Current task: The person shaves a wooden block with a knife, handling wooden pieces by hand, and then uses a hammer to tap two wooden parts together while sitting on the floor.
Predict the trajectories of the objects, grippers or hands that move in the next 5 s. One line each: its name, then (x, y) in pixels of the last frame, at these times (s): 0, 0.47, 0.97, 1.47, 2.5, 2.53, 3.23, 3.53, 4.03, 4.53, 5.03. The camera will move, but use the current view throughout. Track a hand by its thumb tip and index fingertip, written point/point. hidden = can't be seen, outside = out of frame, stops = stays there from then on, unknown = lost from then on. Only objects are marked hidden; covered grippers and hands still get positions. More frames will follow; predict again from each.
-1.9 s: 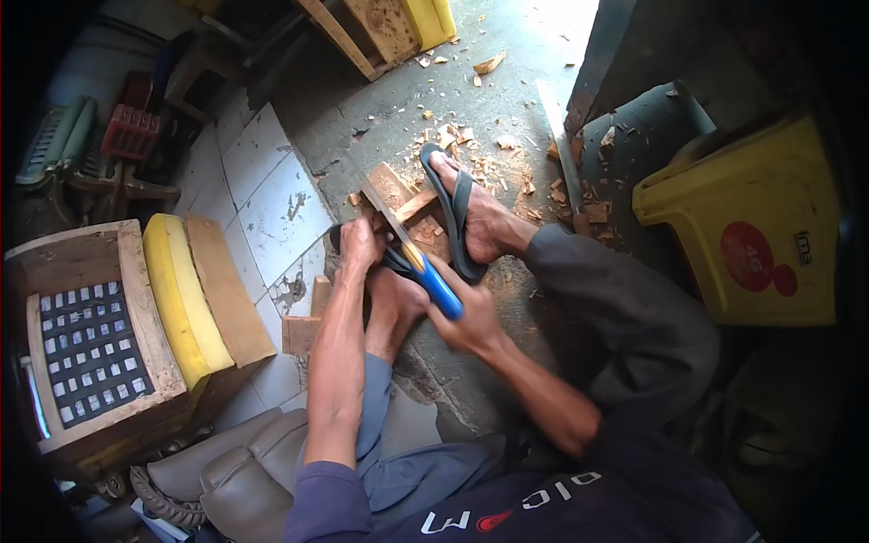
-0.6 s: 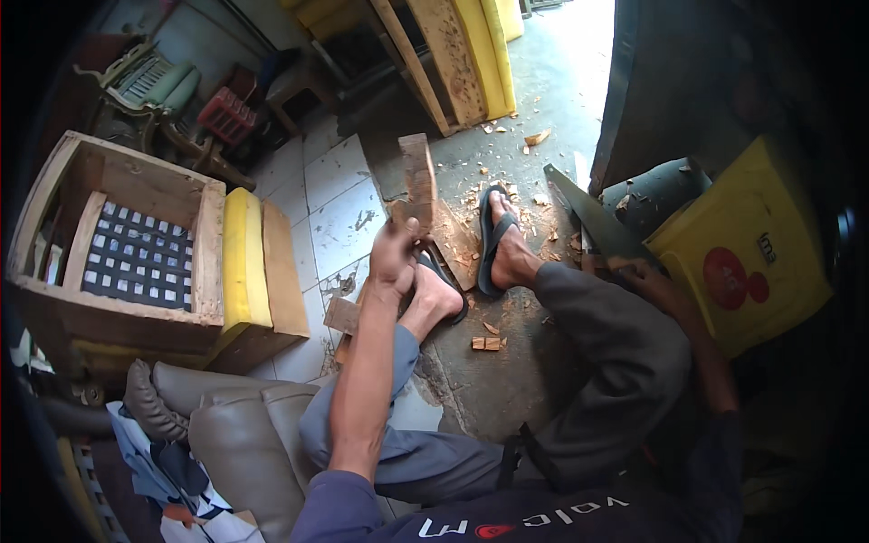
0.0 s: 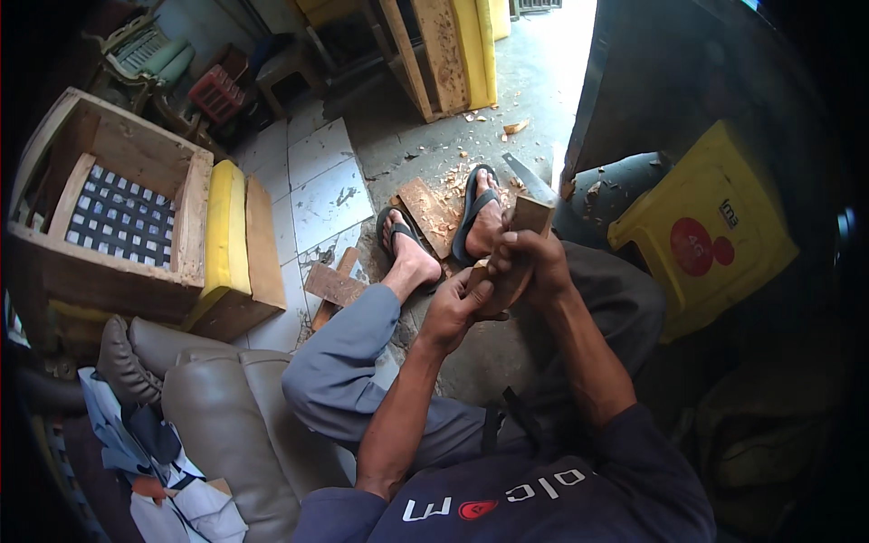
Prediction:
hand saw with blue handle: (539, 189) (552, 202) (558, 209) (559, 194) stops
curved wooden handle block: (513, 258) (428, 181) (380, 197) (421, 218) (438, 242) (438, 242) (455, 243) (459, 243) (444, 245) (433, 253) (433, 243)
machete with wooden handle: (557, 174) (557, 174) (557, 174) (557, 174) (557, 174) (557, 174) (557, 174) (557, 174) (557, 174) (543, 199) (434, 183)
left hand: (486, 276)/(493, 261) (474, 208)/(416, 163) (377, 193)/(384, 191) (409, 207)/(418, 208) (399, 241)/(411, 241) (401, 241)/(413, 242) (414, 233)/(432, 237) (420, 234)/(436, 238) (429, 260)/(423, 255) (403, 247)/(403, 250) (401, 229)/(405, 226)
right hand: (516, 233)/(501, 213) (390, 170)/(397, 137) (546, 260)/(555, 253) (545, 229)/(556, 225) (435, 256)/(432, 236) (435, 258)/(432, 237) (454, 262)/(443, 240) (457, 261)/(451, 243) (450, 265)/(434, 232) (543, 236)/(556, 234) (472, 255)/(478, 241)

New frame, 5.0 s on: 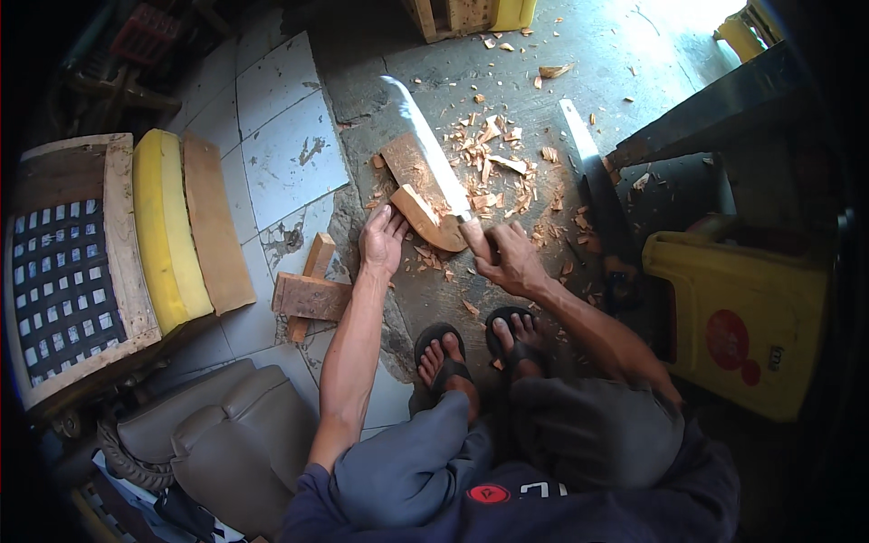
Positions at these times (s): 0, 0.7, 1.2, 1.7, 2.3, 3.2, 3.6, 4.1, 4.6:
curved wooden handle block: (428, 223) (418, 214) (438, 218) (444, 220) stops
machete with wooden handle: (437, 163) (380, 171) (388, 183) (393, 178) (400, 168) (403, 169) (406, 169) (405, 172) (464, 112)
left hand: (386, 207)/(391, 196) (399, 197)/(400, 193) (406, 200)/(405, 195) (410, 199)/(408, 194) (417, 187)/(415, 182) (418, 190)/(417, 183) (421, 190)/(419, 183) (419, 188)/(418, 184) (416, 198)/(393, 190)
right hand: (480, 261)/(489, 239) (430, 247)/(435, 225) (473, 255)/(476, 214) (473, 260)/(477, 226) (471, 259)/(477, 228) (472, 258)/(478, 231) (471, 258)/(478, 232) (445, 256)/(453, 215) (507, 222)/(512, 218)

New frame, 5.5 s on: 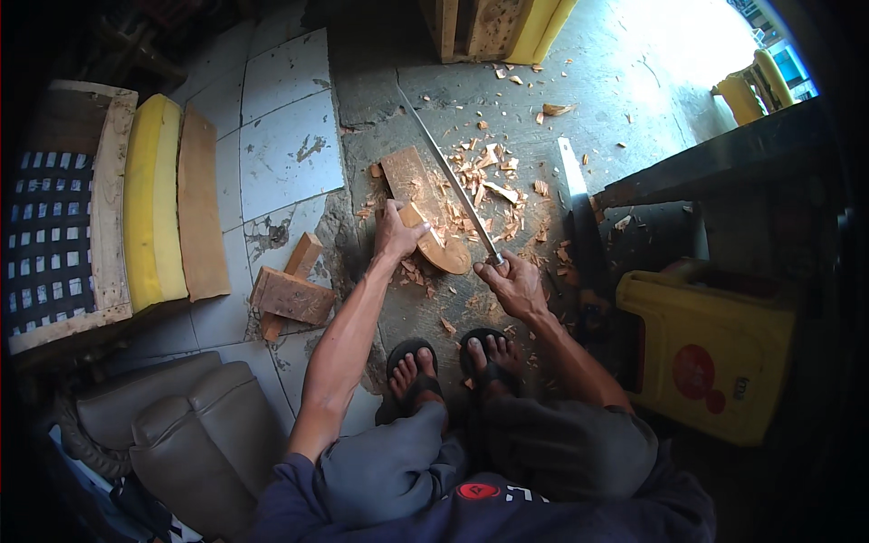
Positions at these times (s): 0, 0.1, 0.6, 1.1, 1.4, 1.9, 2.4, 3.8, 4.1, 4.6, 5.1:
curved wooden handle block: (434, 242) (436, 243) (393, 221) (405, 229) (402, 230) (402, 234) (402, 228) stops
machete with wooden handle: (455, 187) (462, 189) (431, 212) (416, 218) (407, 167) (405, 214) (416, 211) (425, 205) (442, 134) (420, 211) (421, 205)
left hand: (429, 225)/(401, 207) (426, 228)/(400, 212) (385, 219)/(365, 194) (389, 229)/(368, 209) (389, 229)/(368, 213) (387, 232)/(364, 218) (389, 233)/(366, 216) (396, 231)/(375, 212) (388, 234)/(366, 217) (394, 231)/(369, 216) (395, 229)/(370, 210)
right hand: (478, 267)/(493, 274) (482, 268)/(495, 276) (463, 271)/(466, 255) (452, 257)/(459, 256) (446, 243)/(456, 242) (448, 246)/(455, 245) (449, 251)/(459, 254) (457, 242)/(462, 251) (458, 219)/(459, 225) (454, 250)/(461, 251) (452, 239)/(460, 252)

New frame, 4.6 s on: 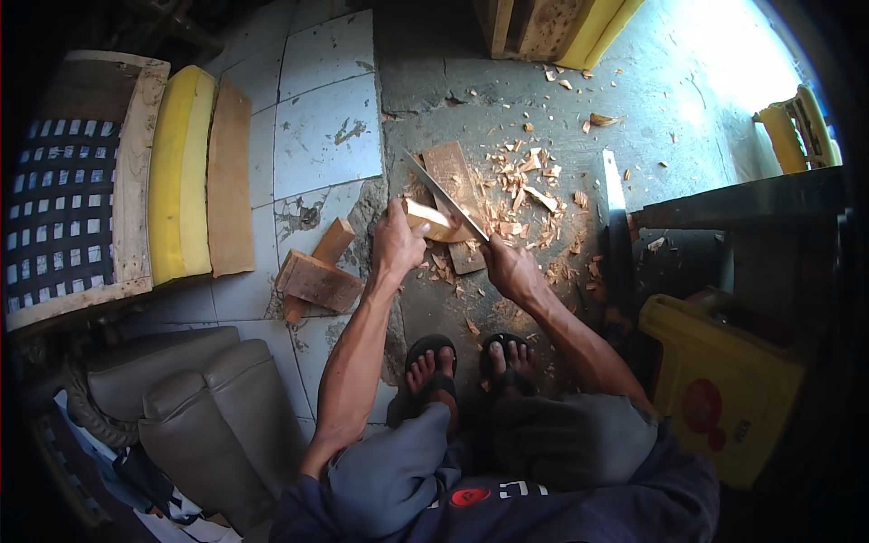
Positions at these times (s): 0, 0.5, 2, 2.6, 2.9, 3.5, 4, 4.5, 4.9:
curved wooden handle block: (437, 225) (438, 220) (447, 219) (446, 236) (443, 242) (451, 244) stops
machete with wooden handle: (455, 206) (457, 200) (470, 196) (479, 141) (455, 188) (464, 216) (456, 196) (507, 129) (464, 167)
left hand: (426, 224)/(402, 206) (427, 222)/(404, 200) (445, 223)/(429, 206) (438, 260)/(420, 245) (442, 260)/(421, 252) (450, 259)/(430, 249) (445, 265)/(425, 254) (447, 267)/(429, 257) (447, 268)/(432, 257)
right hand: (485, 250)/(492, 251) (485, 238)/(492, 252) (494, 253)/(500, 251) (500, 235)/(504, 234) (488, 251)/(494, 247) (489, 259)/(497, 258) (488, 252)/(493, 254) (510, 242)/(510, 241) (501, 258)/(506, 251)

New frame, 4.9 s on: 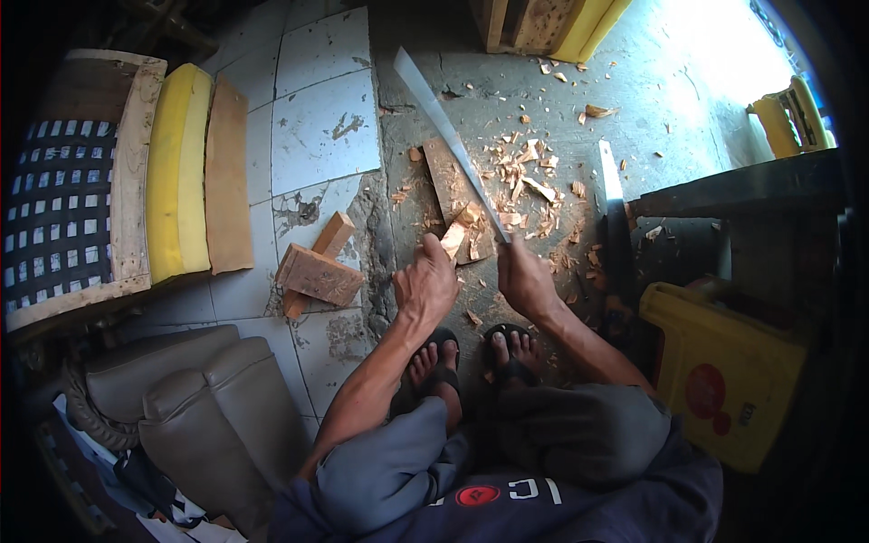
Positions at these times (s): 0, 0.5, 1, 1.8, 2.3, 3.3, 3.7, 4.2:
machete with wooden handle: (463, 160) (450, 216) (426, 212) (452, 208) (430, 197) (458, 204) (456, 186) (456, 158)
left hand: (448, 262)/(432, 250) (439, 264)/(425, 249) (447, 261)/(442, 251) (441, 254)/(437, 245) (452, 255)/(449, 243) (453, 235)/(447, 229) (446, 257)/(438, 246) (437, 255)/(432, 240)
right hand: (501, 250)/(505, 242) (486, 255)/(496, 255) (490, 266)/(486, 249) (484, 257)/(486, 248) (489, 260)/(490, 249) (485, 245)/(489, 245) (482, 239)/(490, 245) (489, 239)/(494, 234)

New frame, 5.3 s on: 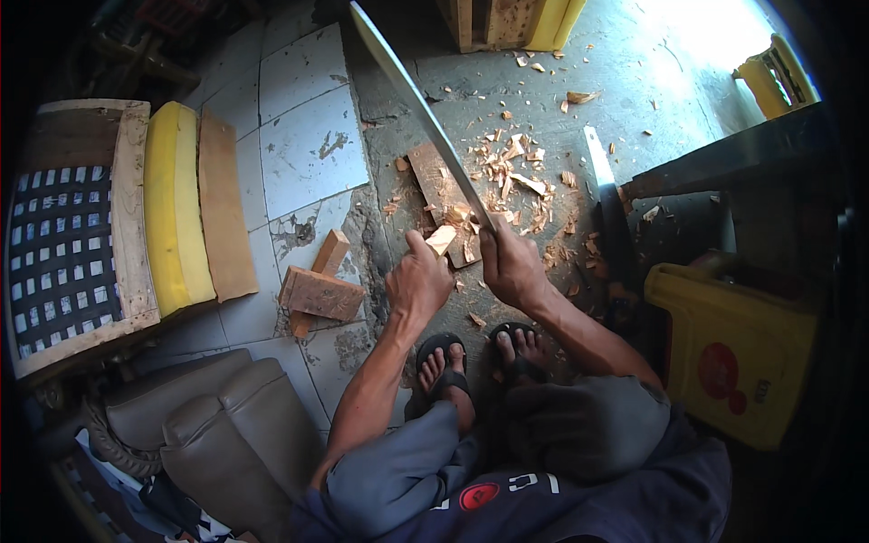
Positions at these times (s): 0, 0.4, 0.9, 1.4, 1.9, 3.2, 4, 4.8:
machete with wooden handle: (440, 141) (465, 145) (442, 209) (471, 145) (460, 221) (457, 220) (495, 133) (460, 224)
right hand: (481, 237)/(485, 231) (493, 245)/(497, 238) (479, 253)/(489, 254) (498, 247)/(500, 245) (507, 265)/(514, 265) (501, 263)/(511, 263) (508, 249)/(511, 249) (503, 265)/(509, 261)

